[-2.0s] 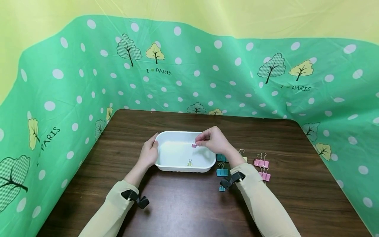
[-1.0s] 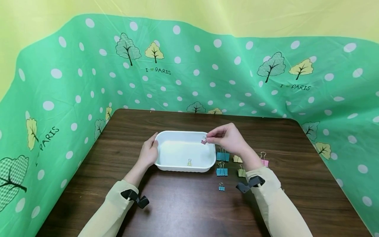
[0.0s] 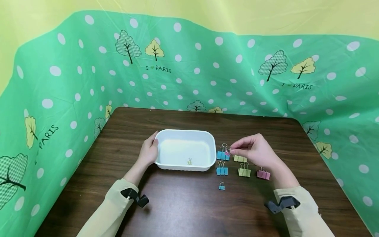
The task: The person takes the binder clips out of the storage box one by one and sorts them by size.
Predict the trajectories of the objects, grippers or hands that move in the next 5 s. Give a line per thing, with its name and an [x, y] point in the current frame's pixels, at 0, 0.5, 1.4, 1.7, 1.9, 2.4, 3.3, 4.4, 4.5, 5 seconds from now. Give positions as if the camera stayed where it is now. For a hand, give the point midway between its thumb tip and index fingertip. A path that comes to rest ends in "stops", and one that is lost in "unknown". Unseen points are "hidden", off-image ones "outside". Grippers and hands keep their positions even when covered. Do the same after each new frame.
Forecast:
small pink binder clip: [228, 153] [238, 166] [245, 186] stops
right hand: [238, 152] [248, 166] [253, 185] [252, 184] [253, 181] [245, 163] [208, 149] [193, 155] stops

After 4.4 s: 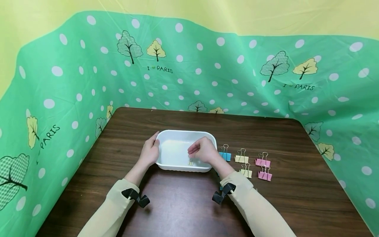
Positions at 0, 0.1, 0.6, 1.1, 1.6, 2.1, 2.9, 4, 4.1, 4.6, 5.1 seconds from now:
small yellow binder clip: [191, 163] [191, 163] [191, 163] [190, 161] [192, 154] [202, 147] [231, 150] [265, 172] [266, 174] [267, 186] [268, 190]
right hand: [194, 156] [194, 157] [194, 158] [193, 156] [196, 149] [207, 142] [237, 143] [271, 165] [272, 168] [272, 179] [272, 184]

